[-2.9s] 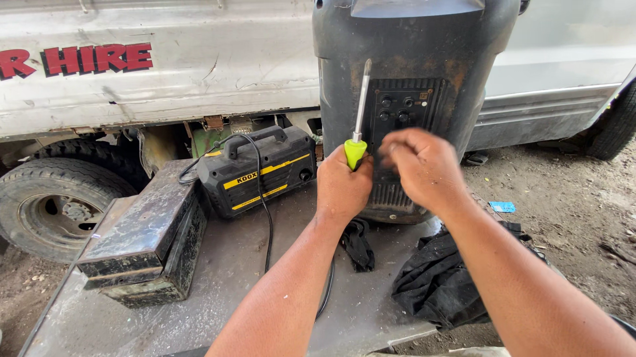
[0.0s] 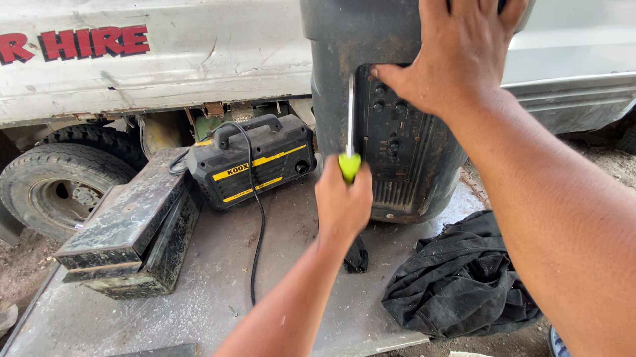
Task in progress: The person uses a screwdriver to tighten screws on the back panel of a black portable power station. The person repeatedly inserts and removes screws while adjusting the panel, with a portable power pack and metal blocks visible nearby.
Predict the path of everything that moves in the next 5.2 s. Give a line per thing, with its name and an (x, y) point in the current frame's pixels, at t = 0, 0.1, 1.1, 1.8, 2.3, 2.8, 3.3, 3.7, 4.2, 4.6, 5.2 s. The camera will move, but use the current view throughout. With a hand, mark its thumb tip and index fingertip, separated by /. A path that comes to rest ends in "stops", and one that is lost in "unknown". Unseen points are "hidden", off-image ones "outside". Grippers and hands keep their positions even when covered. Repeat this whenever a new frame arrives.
green and black screwdriver: (350, 164) (352, 202) (363, 213) (358, 206) (359, 207) (358, 205) (355, 203) (358, 200) (353, 202) (354, 199) (350, 196)
left hand: (361, 170)/(352, 169) (357, 211)/(355, 196) (374, 237)/(375, 224) (369, 224)/(371, 214) (365, 226)/(371, 211) (365, 224)/(371, 210) (367, 221)/(370, 216) (363, 227)/(363, 208) (363, 232)/(348, 204) (356, 227)/(348, 199) (346, 218)/(335, 205)
right hand: (384, 75)/outside (383, 82)/outside (355, 163)/(352, 173) (351, 159)/(347, 172) (352, 158)/(346, 172) (351, 156)/(347, 171) (350, 169)/(351, 186) (358, 162)/(347, 178) (349, 170)/(342, 186) (354, 165)/(341, 178) (353, 164)/(337, 176)

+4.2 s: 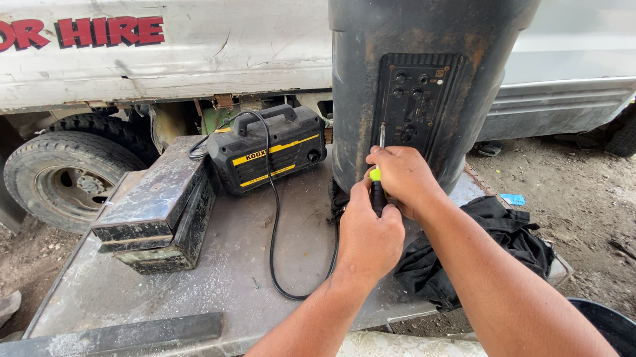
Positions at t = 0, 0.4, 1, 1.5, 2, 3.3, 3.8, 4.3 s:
left hand: (389, 203)/(373, 179) (383, 198)/(374, 174) (374, 190)/(360, 181) (371, 195)/(376, 206) (374, 196)/(363, 188) (372, 188)/(364, 180) (366, 188)/(365, 183) (386, 199)/(362, 171)

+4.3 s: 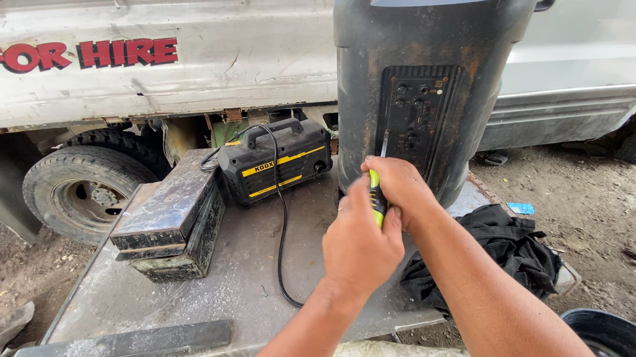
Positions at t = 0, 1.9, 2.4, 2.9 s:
left hand: (388, 205)/(364, 178) (374, 197)/(358, 169) (386, 194)/(389, 187) (371, 190)/(379, 184)
right hand: (366, 160)/(362, 170) (409, 70)/(443, 38) unknown

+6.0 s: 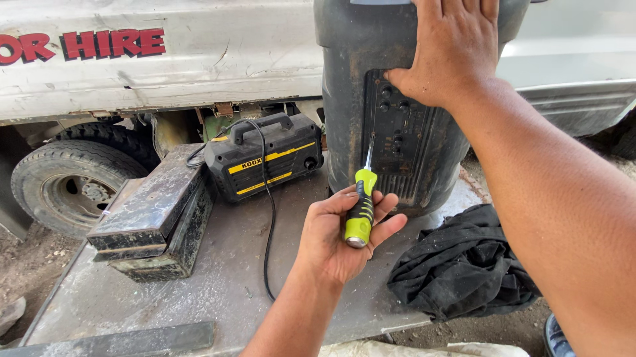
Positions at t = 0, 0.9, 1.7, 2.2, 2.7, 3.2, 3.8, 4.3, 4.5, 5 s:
left hand: (351, 196)/(368, 188) (367, 192)/(368, 180) (363, 202)/(368, 196) (353, 189)/(363, 188) (358, 190)/(375, 192) (363, 187)/(373, 194) (363, 189)/(369, 195) (364, 194)/(370, 198) (354, 190)/(363, 192) (365, 216)/(368, 218)

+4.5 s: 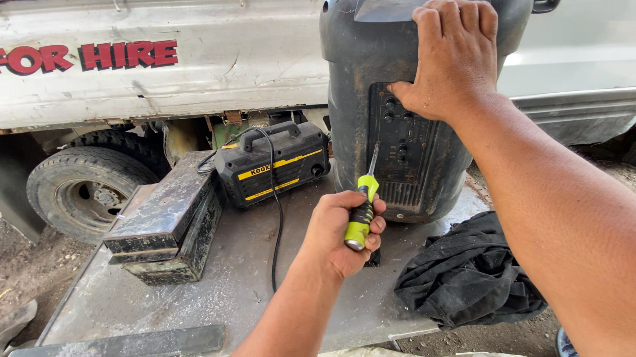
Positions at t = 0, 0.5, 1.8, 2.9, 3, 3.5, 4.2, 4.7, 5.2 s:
green and black screwdriver: (368, 187) (370, 200) (231, 204) (252, 219) stops
small dark screw: hidden hidden (303, 233) (283, 230) (283, 229) (280, 225) (271, 224) stops
left hand: (361, 196)/(370, 198) (372, 222)/(375, 223) (241, 217)/(229, 202) (263, 224)/(259, 226) (263, 225)/(260, 227) (266, 226)/(262, 225) (267, 223)/(262, 221) (271, 226)/(269, 229) (267, 227)/(268, 229)
right hand: (398, 86)/(425, 13) (398, 86)/(423, 17) (305, 234)/(305, 229) (284, 231)/(285, 228) (284, 229)/(286, 227) (282, 223)/(283, 219) (275, 224)/(274, 219) stops

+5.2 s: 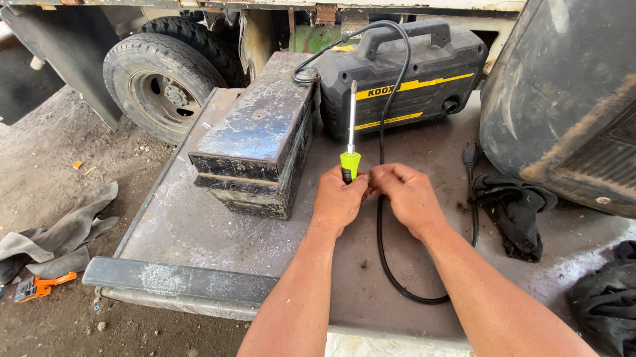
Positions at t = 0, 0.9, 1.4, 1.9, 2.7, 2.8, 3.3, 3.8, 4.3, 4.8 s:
green and black screwdriver: (350, 162) (352, 162) (341, 154) (431, 149) (583, 158) (592, 165) (580, 223) (549, 234) (550, 234) (552, 225)
small dark screw: (370, 177) (372, 176) (408, 172) (463, 167) hidden hidden hidden (592, 145) (575, 146) (556, 140)
left hand: (366, 177)/(366, 179) (369, 174)/(368, 177) (368, 166)/(367, 170) (464, 169)/(460, 176) (610, 192)/(602, 182) (611, 203)/(604, 194) (586, 242)/(568, 218) (555, 252)/(543, 235) (563, 256)/(553, 252) (566, 246)/(557, 245)
right hand: (381, 172)/(372, 167) (378, 173)/(371, 177) (418, 160)/(416, 160) (477, 167)/(459, 160) (620, 158)/(615, 152) (614, 150)/(603, 150) (590, 150)/(579, 152) (603, 142)/(595, 144) (588, 143)/(576, 144) (568, 136)/(556, 137)

